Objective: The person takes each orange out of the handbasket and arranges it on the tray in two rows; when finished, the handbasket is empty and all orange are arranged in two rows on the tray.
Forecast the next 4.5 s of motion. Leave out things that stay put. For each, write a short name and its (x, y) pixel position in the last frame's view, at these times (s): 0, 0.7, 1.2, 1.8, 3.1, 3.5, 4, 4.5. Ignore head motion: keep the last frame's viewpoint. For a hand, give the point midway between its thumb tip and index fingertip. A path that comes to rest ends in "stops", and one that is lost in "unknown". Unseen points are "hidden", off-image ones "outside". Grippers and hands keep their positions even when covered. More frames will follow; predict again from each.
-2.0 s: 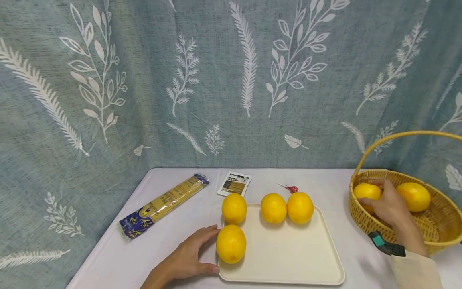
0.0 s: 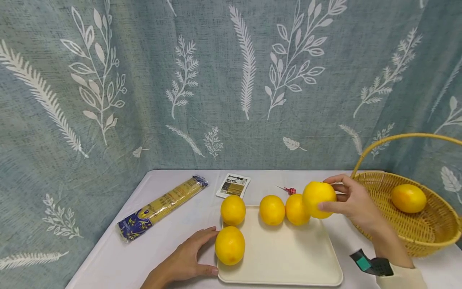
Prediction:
orange: (319, 200) (284, 232) (272, 244) (274, 240) stops
orange: (409, 198) (409, 198) (409, 198) (409, 198) (409, 198) (409, 198) (403, 202) (394, 205)
right hand: (308, 191) (273, 222) (261, 231) (265, 226) (351, 185) (383, 181) (391, 185) (385, 194)

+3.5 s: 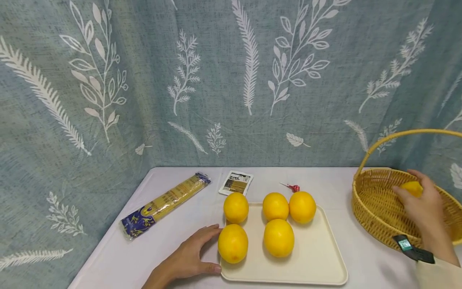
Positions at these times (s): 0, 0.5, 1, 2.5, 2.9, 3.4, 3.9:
orange: (414, 193) (410, 198) (401, 201) (380, 193) (368, 191) (329, 210) (316, 233)
right hand: (389, 178) (398, 182) (392, 191) (362, 182) (350, 182) (314, 200) (301, 220)

